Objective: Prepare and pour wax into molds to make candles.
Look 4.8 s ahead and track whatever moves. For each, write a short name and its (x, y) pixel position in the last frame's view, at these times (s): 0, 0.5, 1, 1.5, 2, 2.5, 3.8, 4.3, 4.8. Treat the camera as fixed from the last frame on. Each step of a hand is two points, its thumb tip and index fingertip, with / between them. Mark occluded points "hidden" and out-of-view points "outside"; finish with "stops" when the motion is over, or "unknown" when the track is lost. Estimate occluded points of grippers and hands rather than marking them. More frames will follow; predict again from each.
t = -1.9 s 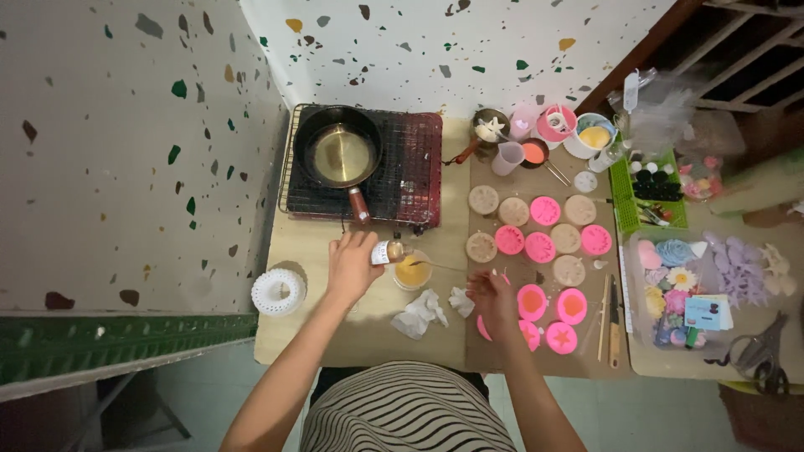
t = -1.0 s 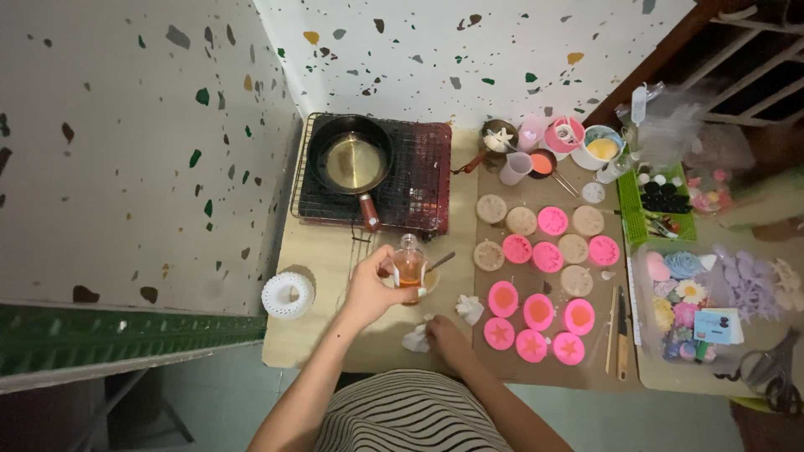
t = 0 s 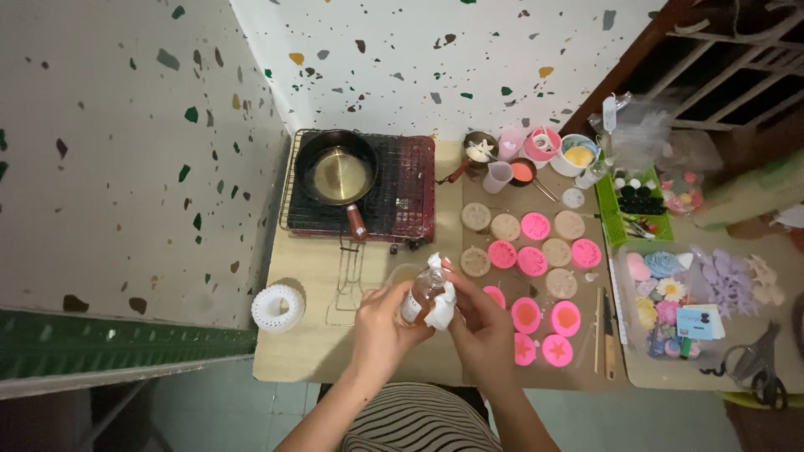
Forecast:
small glass bottle of amber liquid: (422, 296) (434, 302) (435, 303) (430, 303) (362, 276) (354, 277) stops
metal spoon: (427, 268) (427, 268) (427, 268) (427, 268) (427, 268) (404, 272) (401, 272) hidden hidden
crumpled white tissue: (441, 301) (432, 323) (487, 311) (453, 317) (433, 320) (431, 331) stops
left hand: (429, 329)/(416, 286) (446, 327)/(430, 289) (440, 333)/(428, 286) (436, 334)/(427, 287) (378, 295)/(361, 269) (365, 294)/(350, 267) stops
right hand: (444, 309)/(448, 272) (449, 323)/(453, 303) (492, 321)/(499, 308) (459, 334)/(459, 318) (442, 312)/(442, 302) (412, 278)/(408, 273) stops

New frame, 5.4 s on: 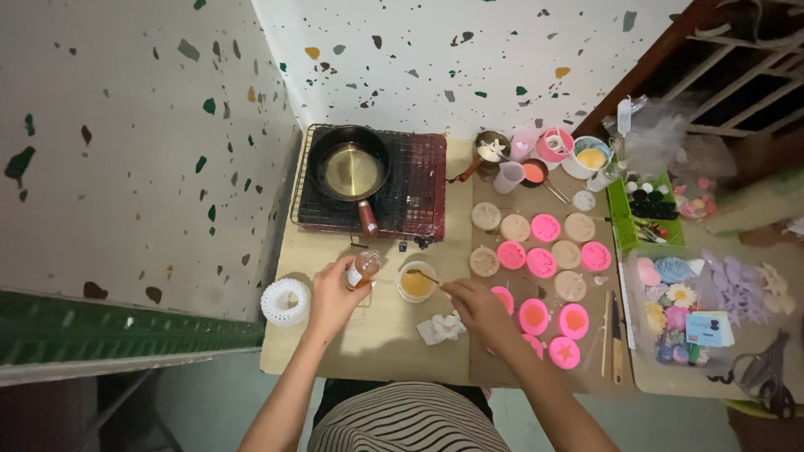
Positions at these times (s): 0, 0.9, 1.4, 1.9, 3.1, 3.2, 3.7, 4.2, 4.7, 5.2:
small glass bottle of amber liquid: (363, 269) (393, 264) (394, 261) (390, 254) (480, 316) (502, 306) (642, 269) (672, 278) (628, 236) (598, 164)
metal spoon: (431, 280) (466, 279) (454, 279) (419, 274) (431, 275) stops
small translucent bottle cap: (598, 280) (598, 280) (598, 280) (598, 280) hidden hidden (718, 248) (751, 256) (644, 223) hidden
left hand: (370, 285)/(359, 260) (383, 279)/(381, 260) (390, 277)/(387, 253) (397, 281)/(392, 251) (486, 335)/(474, 300) (509, 325)/(496, 291) (634, 294)/(621, 257) (663, 302)/(652, 266) (625, 251)/(611, 230) (610, 186)/(584, 155)
right hand: (453, 301)/(444, 286) (507, 293)/(495, 292) (485, 288)/(476, 288) (422, 279)/(420, 274) (590, 271)/(601, 275) (587, 273)/(597, 279) (713, 258)/(714, 242) (723, 273)/(720, 246) (627, 233)/(631, 232) (592, 152)/(603, 168)

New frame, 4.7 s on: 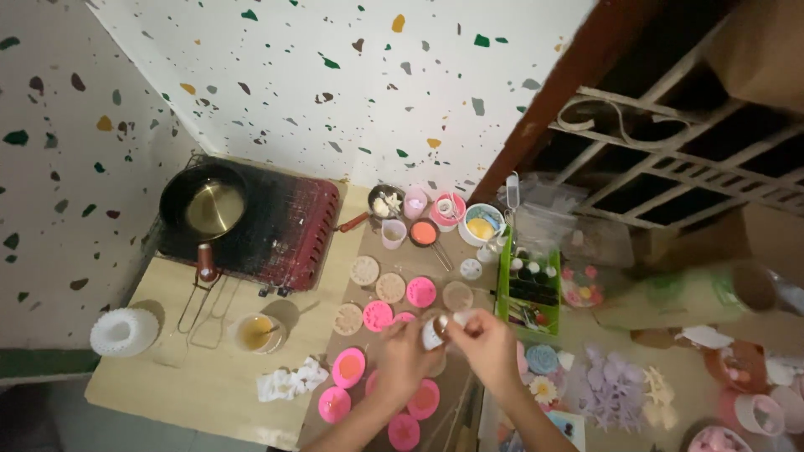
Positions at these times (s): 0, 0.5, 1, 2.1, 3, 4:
small glass bottle of amber liquid: (437, 331) (460, 245) hidden (434, 240) stops
small translucent bottle cap: (459, 320) hidden hidden (438, 234) stops
clear plastic cup of yellow wax: (258, 333) (258, 333) (258, 333) (278, 329) stops
left hand: (440, 345)/(428, 321) (459, 269)/(434, 233) (292, 415)/(283, 404) (252, 334)/(258, 335) (246, 328)/(249, 325) (250, 327)/(251, 327)
right hand: (448, 326)/(458, 324) (462, 228)/(476, 244) (458, 234)/(474, 236) (249, 334)/(254, 330) stops

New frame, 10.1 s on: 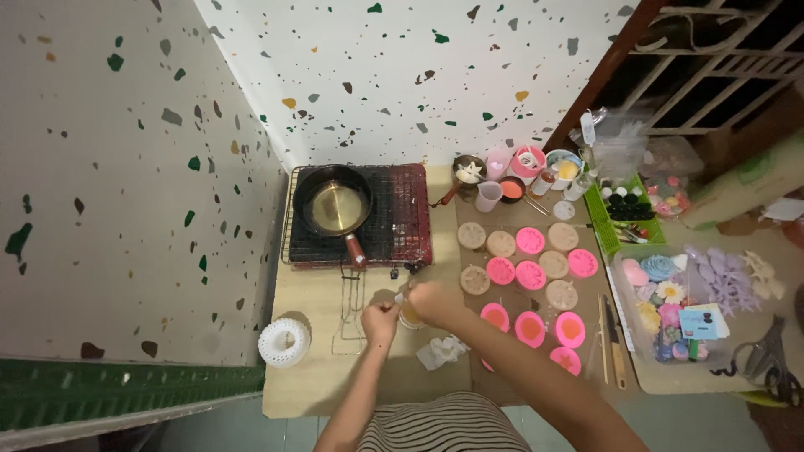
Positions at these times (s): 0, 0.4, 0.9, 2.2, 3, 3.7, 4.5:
left hand: (396, 303)/(395, 308) (397, 304)/(394, 309) (397, 302)/(393, 308) (394, 306)/(390, 302) (420, 330)/(401, 298) stops

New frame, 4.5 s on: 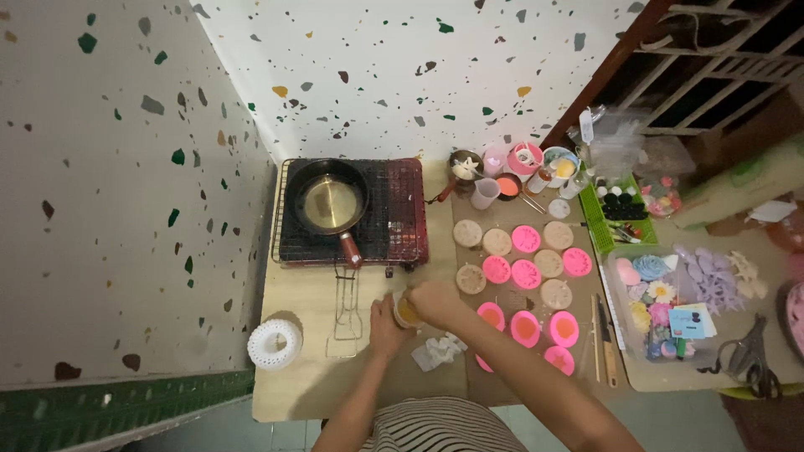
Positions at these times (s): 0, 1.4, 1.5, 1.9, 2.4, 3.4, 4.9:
left hand: (416, 333)/(392, 294) (416, 335)/(394, 298) (415, 335)/(395, 298) (416, 336)/(399, 303) (416, 335)/(396, 301) (417, 336)/(400, 319) (425, 333)/(391, 311)

